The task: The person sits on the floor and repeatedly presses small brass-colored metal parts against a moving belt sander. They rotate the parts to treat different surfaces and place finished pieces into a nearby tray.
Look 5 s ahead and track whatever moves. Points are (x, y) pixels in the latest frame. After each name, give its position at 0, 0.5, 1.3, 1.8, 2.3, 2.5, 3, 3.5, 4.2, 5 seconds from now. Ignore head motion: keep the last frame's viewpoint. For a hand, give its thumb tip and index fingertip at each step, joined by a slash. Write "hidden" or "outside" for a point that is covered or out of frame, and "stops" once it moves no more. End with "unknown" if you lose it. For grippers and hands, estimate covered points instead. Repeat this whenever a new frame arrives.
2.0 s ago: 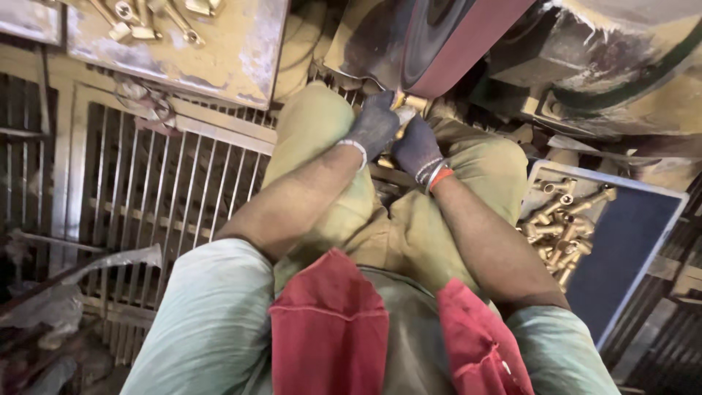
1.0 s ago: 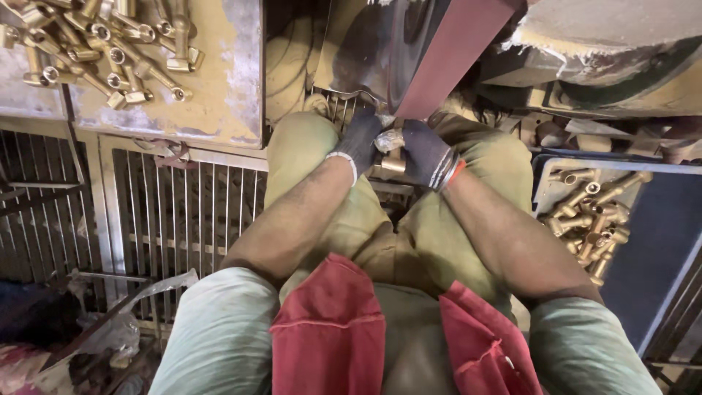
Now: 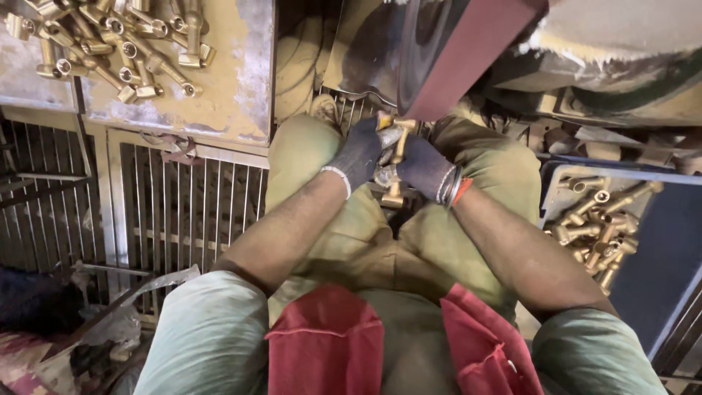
brass pipe fitting: (398, 159) (402, 152) (423, 160) (398, 156) (404, 144) (399, 145) (406, 155) (405, 146) (403, 139) (461, 176)
small yellow pad: (384, 120) (386, 117) (405, 141) (383, 117) (385, 110) (387, 109) (394, 115) (395, 108) (388, 126) (374, 162)
left hand: (398, 129)/(400, 124) (402, 123)/(406, 123) (415, 161)/(427, 131) (398, 127)/(404, 121) (398, 115)/(403, 112) (402, 115)/(404, 105) (406, 127)/(409, 123) (402, 120)/(396, 119) (399, 111)/(407, 113) (401, 194)/(402, 144)
right hand: (386, 175)/(381, 159) (388, 157)/(387, 145) (406, 165)/(410, 144) (386, 174)/(385, 164) (394, 151)/(393, 144) (382, 159)/(388, 129) (391, 172)/(389, 158) (394, 153)/(394, 134) (398, 150)/(389, 145) (477, 179)/(439, 165)

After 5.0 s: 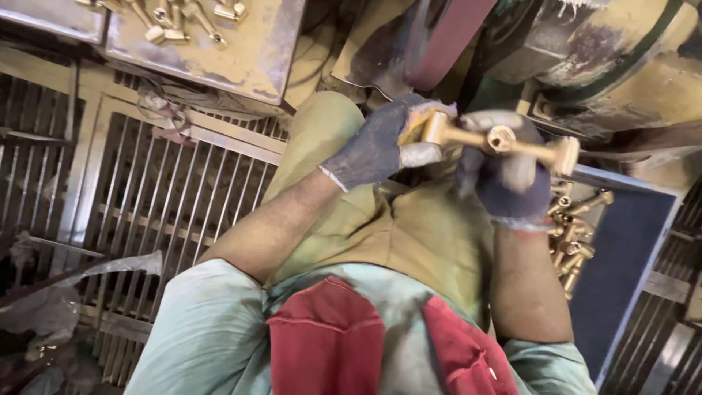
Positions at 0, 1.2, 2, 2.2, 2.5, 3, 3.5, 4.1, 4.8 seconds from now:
brass pipe fitting: (500, 140) (448, 105) (502, 142) (462, 95) (439, 95) (436, 98) (463, 135) (349, 103) (420, 211)
small yellow pad: (417, 121) (399, 100) (421, 113) (399, 99) (390, 99) (391, 90) (391, 104) (292, 101) (434, 162)
left hand: (437, 155)/(446, 108) (415, 100)/(416, 100) (434, 130)/(430, 148) (417, 113)/(416, 109) (408, 102)/(409, 104) (410, 101)/(416, 104) (408, 138)/(420, 101) (306, 92)/(318, 90) (437, 186)/(441, 177)
right hand: (522, 138)/(480, 130) (467, 80)/(447, 95) (496, 136)/(467, 128) (459, 74)/(441, 91) (443, 74)/(434, 82) (448, 78)/(440, 98) (467, 142)/(442, 128) (452, 158)/(457, 137) (425, 225)/(406, 200)

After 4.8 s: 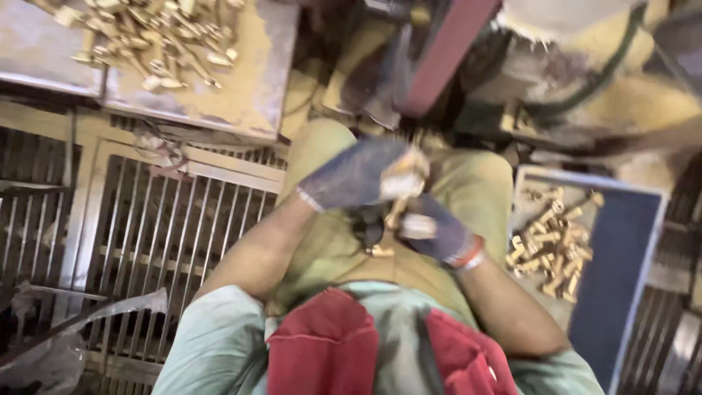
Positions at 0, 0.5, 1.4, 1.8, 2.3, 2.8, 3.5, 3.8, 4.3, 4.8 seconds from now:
brass pipe fitting: (395, 211) (468, 175) (413, 115) (409, 120) (437, 145) (455, 112) (410, 109) (417, 122) (473, 185) (494, 267)
small yellow pad: (404, 165) (409, 165) (379, 129) (369, 118) (378, 135) (393, 114) (366, 112) (371, 115) (392, 154) (413, 242)
left hand: (408, 186)/(412, 178) (422, 192)/(429, 151) (388, 118)/(393, 118) (387, 123)/(392, 123) (393, 154)/(395, 129) (401, 121)/(402, 137) (386, 115)/(393, 115) (388, 116)/(391, 116) (406, 187)/(420, 147) (413, 270)/(440, 232)
right hand: (400, 223)/(381, 202) (485, 172)/(472, 155) (418, 93)/(410, 100) (419, 101)/(406, 106) (444, 141)/(423, 140) (474, 95)/(440, 115) (424, 90)/(409, 104) (428, 95)/(406, 97) (486, 182)/(452, 163) (521, 283)/(469, 246)

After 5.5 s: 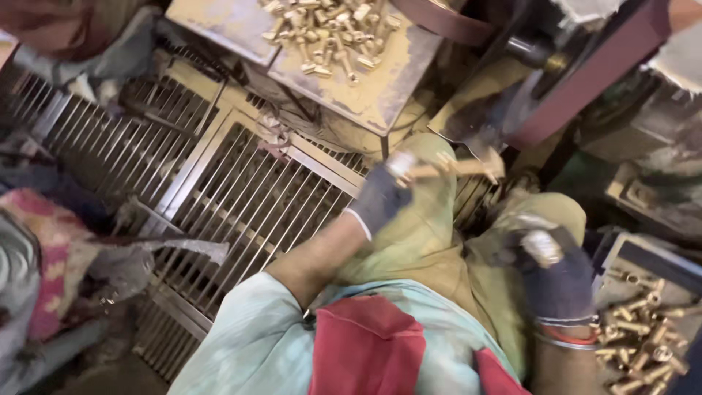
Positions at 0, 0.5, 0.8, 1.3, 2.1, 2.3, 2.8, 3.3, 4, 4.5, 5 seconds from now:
brass pipe fitting: hidden hidden (589, 292) (674, 333) (528, 200) (499, 192) (486, 195) (523, 209) (492, 200) (495, 198) (487, 202)
small yellow pad: (373, 139) (329, 93) (373, 158) (403, 137) (519, 181) (495, 166) (489, 168) (523, 186) (506, 177) (496, 171) (485, 171)
left hand: (403, 154)/(410, 158) (327, 90)/(343, 85) (381, 163)/(385, 158) (414, 135)/(420, 136) (526, 197)/(538, 179) (506, 180)/(514, 174) (502, 178)/(508, 177) (522, 199)/(536, 180) (496, 182)/(498, 186) (504, 179)/(503, 169) (494, 179)/(496, 181)
right hand: (529, 242)/(523, 227) outside/(699, 360) (584, 302)/(592, 302) (682, 342)/(670, 322) (498, 214)/(504, 199) (484, 202)/(481, 186) (476, 197)/(475, 186) (488, 216)/(501, 211) (491, 193)/(485, 184) (489, 205)/(487, 191) (480, 206)/(480, 192)

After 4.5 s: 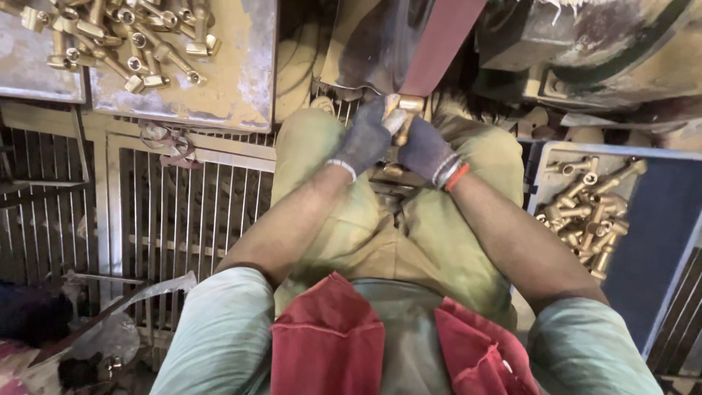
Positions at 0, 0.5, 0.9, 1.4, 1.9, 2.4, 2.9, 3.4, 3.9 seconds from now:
brass pipe fitting: (401, 135) (395, 144) (402, 138) (420, 165) (401, 148) (403, 134) (408, 137) (418, 127) (422, 123)
small yellow pad: (391, 105) (383, 107) (388, 103) (401, 131) (384, 108) (385, 102) (397, 106) (401, 101) (406, 104)
left hand: (401, 112)/(397, 98) (395, 111)/(399, 112) (401, 111)/(407, 103) (433, 167)/(423, 134) (399, 119)/(402, 111) (397, 109)/(402, 109) (416, 113)/(421, 102) (415, 102)/(419, 103) (420, 110)/(415, 96)
right hand: (398, 145)/(391, 132) (385, 156)/(380, 140) (380, 153)/(385, 135) (404, 179)/(395, 152) (384, 168)/(380, 145) (390, 147)/(392, 135) (393, 148)/(399, 124) (408, 138)/(401, 132) (418, 132)/(428, 126)

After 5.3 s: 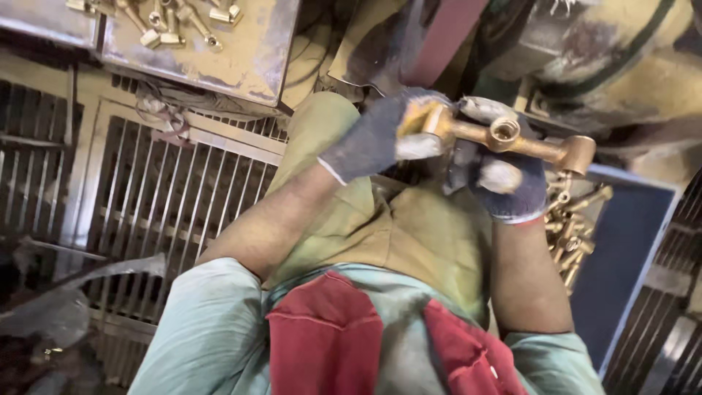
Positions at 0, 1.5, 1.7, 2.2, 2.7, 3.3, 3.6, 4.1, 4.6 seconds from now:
brass pipe fitting: (505, 137) (433, 104) (476, 146) (442, 84) (425, 84) (426, 112) (443, 207) (484, 172) (434, 80)
small yellow pad: (416, 116) (377, 89) (390, 126) (383, 96) (381, 90) (376, 97) (400, 112) (395, 171) (380, 87)
left hand: (436, 140)/(445, 102) (400, 104)/(403, 91) (403, 156)/(403, 110) (404, 106)/(403, 105) (399, 93)/(401, 92) (394, 91)/(399, 88) (422, 136)/(429, 109) (412, 200)/(420, 152) (401, 98)/(402, 90)
right hand: (498, 147)/(468, 114) (435, 99)/(425, 100) (479, 145)/(447, 134) (442, 55)/(427, 78) (432, 61)/(420, 72) (440, 89)/(421, 76) (463, 187)/(421, 180) (499, 168)/(479, 148) (437, 58)/(421, 75)

